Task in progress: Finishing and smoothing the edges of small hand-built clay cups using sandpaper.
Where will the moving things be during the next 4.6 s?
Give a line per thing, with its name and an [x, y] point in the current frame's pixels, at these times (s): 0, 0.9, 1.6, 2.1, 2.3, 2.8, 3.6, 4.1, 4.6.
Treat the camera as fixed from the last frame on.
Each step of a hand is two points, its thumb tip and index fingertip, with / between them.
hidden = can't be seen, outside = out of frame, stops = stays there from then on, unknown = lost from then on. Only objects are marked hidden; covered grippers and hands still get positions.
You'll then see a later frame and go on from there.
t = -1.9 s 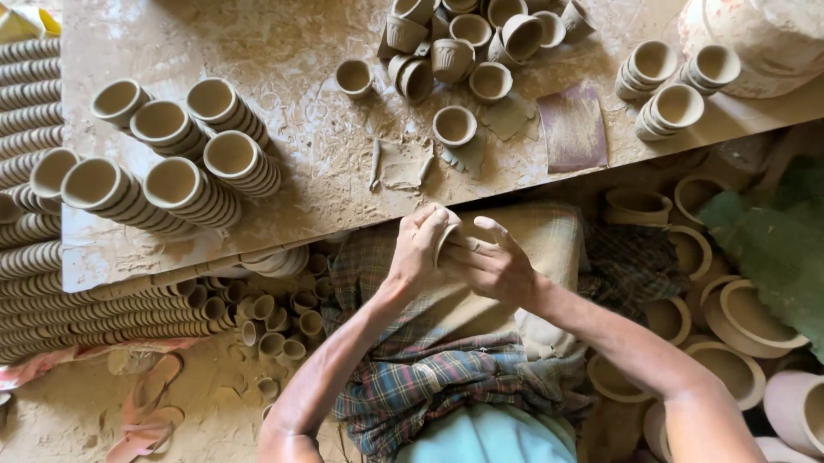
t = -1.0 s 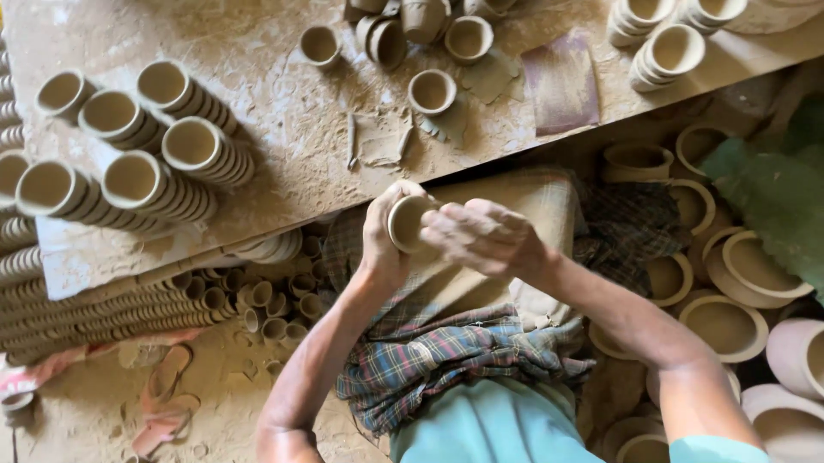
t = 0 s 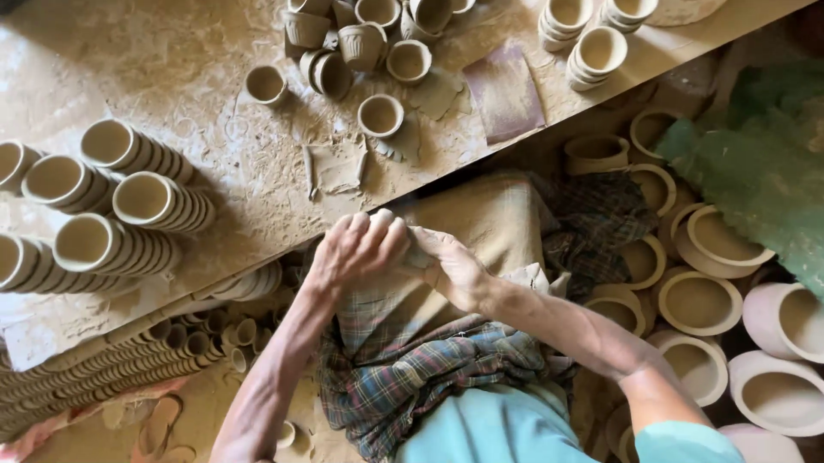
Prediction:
small clay cup: [390, 244] [387, 279] [108, 152] [107, 135] [94, 126] [94, 146] [84, 134] stops
small grey-blue sandpaper piece: [416, 251] [485, 239] [491, 247] [489, 245] [493, 246] [507, 244] [540, 243] stops
left hand: [397, 235]/[392, 226] [380, 247]/[394, 259] [146, 169]/[123, 180] [137, 149]/[127, 152] [134, 144]/[122, 145] [124, 156]/[110, 158] [340, 320]/[336, 311] [345, 339]/[337, 328] [347, 343]/[339, 332]
right hand: [420, 231]/[393, 233] [502, 241]/[479, 226] [507, 246]/[484, 235] [508, 246]/[484, 234] [513, 248]/[488, 236] [526, 245]/[501, 231] [559, 248]/[537, 232] stops

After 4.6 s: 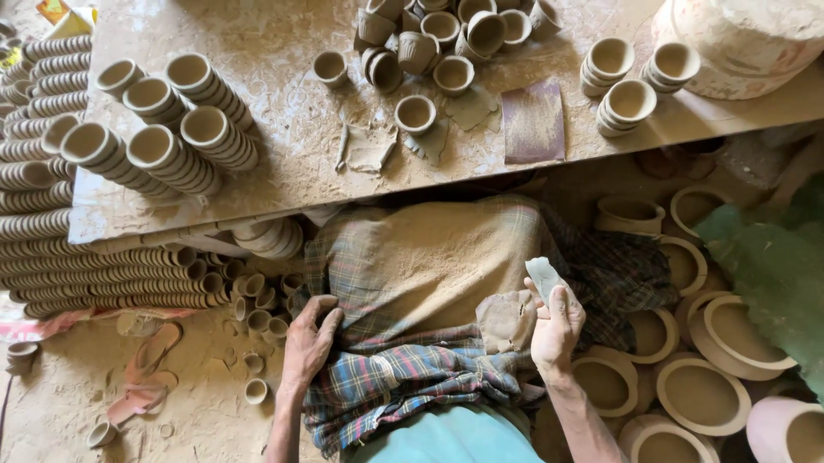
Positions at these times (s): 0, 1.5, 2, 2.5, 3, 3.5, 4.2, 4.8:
small clay cup: [415, 114] [416, 121] [409, 144] [394, 194] [367, 248] [357, 240] [357, 240] [367, 252]
small grey-blue sandpaper piece: [545, 278] [523, 257] [515, 248] [499, 231] [517, 175] [460, 211] [367, 313] [376, 307]
left hand: [338, 311]/[335, 300] [408, 136]/[412, 136] [381, 148]/[392, 160] [378, 202]/[393, 215] [349, 261]/[355, 276] [339, 257]/[349, 266] [336, 260]/[345, 264] [341, 269]/[351, 271]
right hand: [561, 289]/[545, 271] [539, 273]/[531, 255] [534, 262]/[523, 244] [525, 244]/[512, 226] [543, 180]/[524, 167] [473, 221]/[457, 221] [366, 307]/[364, 305] [369, 316]/[377, 291]

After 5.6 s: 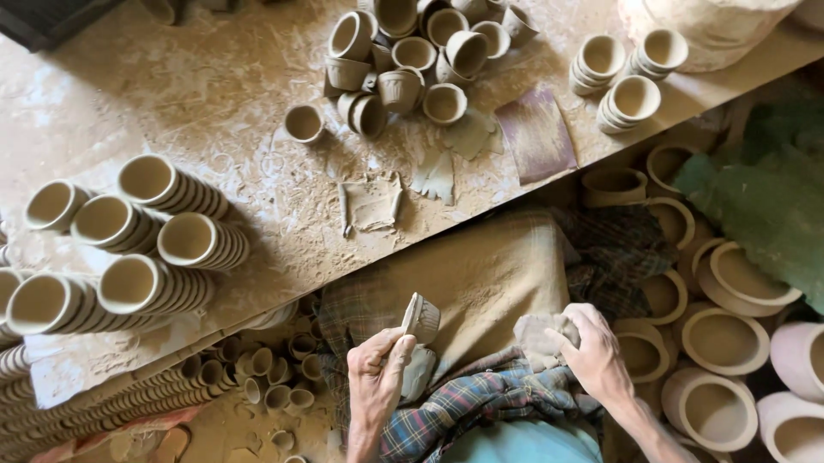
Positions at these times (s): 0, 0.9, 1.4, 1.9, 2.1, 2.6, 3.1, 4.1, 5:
small clay cup: [421, 319] [409, 273] [413, 266] [431, 273] [431, 274] [410, 277] [456, 308] [437, 314] [467, 320]
worn pinkish-beige sandpaper sheet: [543, 337] [462, 317] [454, 305] [462, 316] [463, 316] [492, 294] [485, 305] [483, 308] [488, 312]
left hand: [409, 338]/[410, 331] [439, 317]/[423, 283] [441, 305]/[424, 274] [452, 312]/[444, 281] [450, 311]/[444, 285] [395, 300]/[405, 300] [456, 335]/[461, 319] [442, 343]/[418, 294] [486, 326]/[456, 301]
right hand: [552, 332]/[567, 316] [474, 307]/[467, 310] [497, 284]/[467, 295] [505, 281]/[450, 279] [483, 279]/[449, 275] [490, 239]/[489, 257] [455, 256]/[461, 273] [463, 249]/[466, 274] [456, 262]/[458, 286]

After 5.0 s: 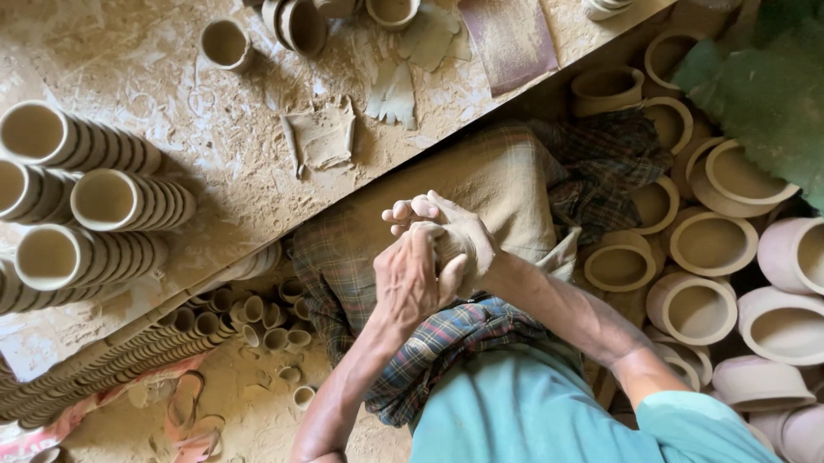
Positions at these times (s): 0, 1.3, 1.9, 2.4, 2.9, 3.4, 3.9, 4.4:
small clay cup: [449, 253] [437, 226] [434, 243] [423, 234] [411, 226] [447, 237] stops
worn pinkish-beige sandpaper sheet: [474, 242] [446, 234] [449, 233] [429, 263] [460, 216] [466, 235] [449, 251] [459, 238]
left hand: [469, 259]/[437, 234] [430, 218]/[437, 210] [446, 258]/[443, 254] [442, 227]/[445, 192] [391, 210]/[408, 206] [446, 226]/[444, 216] [437, 209]/[455, 194] [457, 232]/[447, 230]
right hand: [433, 191]/[436, 218] [445, 193]/[423, 208] [425, 176]/[408, 199] [419, 218]/[416, 221] [424, 180]/[426, 199] [431, 184]/[416, 209] [431, 228]/[430, 234] [432, 171]/[413, 200]

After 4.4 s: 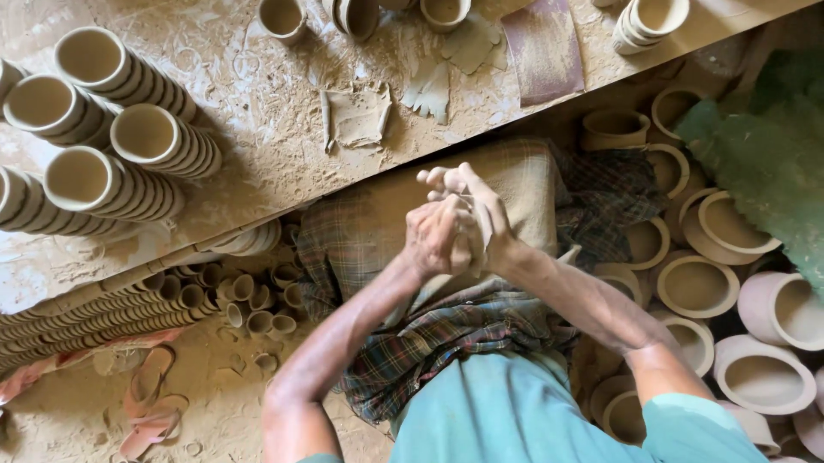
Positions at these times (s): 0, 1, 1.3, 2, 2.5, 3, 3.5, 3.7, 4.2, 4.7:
small clay cup: [465, 231] [471, 214] [473, 218] [480, 228] [487, 225] [494, 223] [479, 216] [454, 216] [457, 216] [449, 224]
worn pinkish-beige sandpaper sheet: [480, 234] [486, 216] [469, 250] [497, 223] [477, 250] [509, 224] [496, 217] [503, 213] [508, 221] [507, 221]
left hand: [474, 232]/[464, 230] [448, 205]/[452, 202] [479, 215]/[477, 197] [470, 215]/[475, 201] [482, 221]/[484, 199] [499, 231]/[504, 222] [457, 202]/[468, 196] [457, 206]/[455, 208] [439, 184]/[451, 201] [432, 196]/[463, 212]
right hand: [464, 168]/[442, 192] [480, 154]/[447, 174] [472, 211]/[451, 205] [472, 163]/[457, 188] [488, 208]/[460, 212] [506, 156]/[471, 178] [501, 148]/[475, 182] [507, 149]/[501, 171] [505, 165]/[499, 182] [508, 163]/[500, 183]

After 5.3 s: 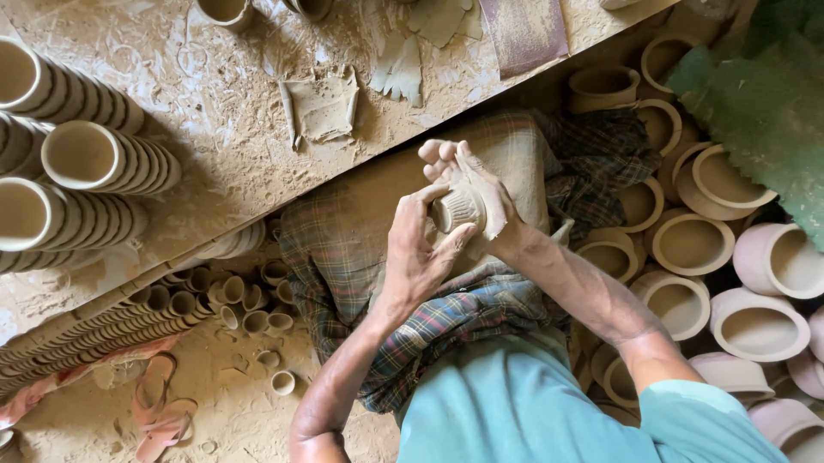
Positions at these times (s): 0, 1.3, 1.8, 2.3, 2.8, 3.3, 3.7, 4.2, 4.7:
small clay cup: [457, 210] [462, 225] [467, 217] [463, 215] [471, 216] [472, 208] [470, 219] [468, 215] [470, 226]
worn pinkish-beige sandpaper sheet: [485, 199] [479, 219] [486, 217] [482, 211] [492, 210] [495, 201] [491, 220] [486, 211] [488, 220]
left hand: [470, 231]/[444, 191] [442, 244]/[461, 204] [467, 233]/[474, 213] [443, 244]/[474, 215] [475, 246]/[452, 190] [471, 237]/[444, 182] [463, 228]/[471, 207] [449, 246]/[476, 216] [476, 252]/[454, 196]
right hand: [466, 141]/[450, 155] [477, 201]/[446, 162] [495, 225]/[475, 164] [487, 194]/[449, 165] [500, 214]/[468, 170] [503, 193]/[470, 163] [500, 233]/[467, 182] [495, 200]/[465, 163] [494, 226]/[463, 183]

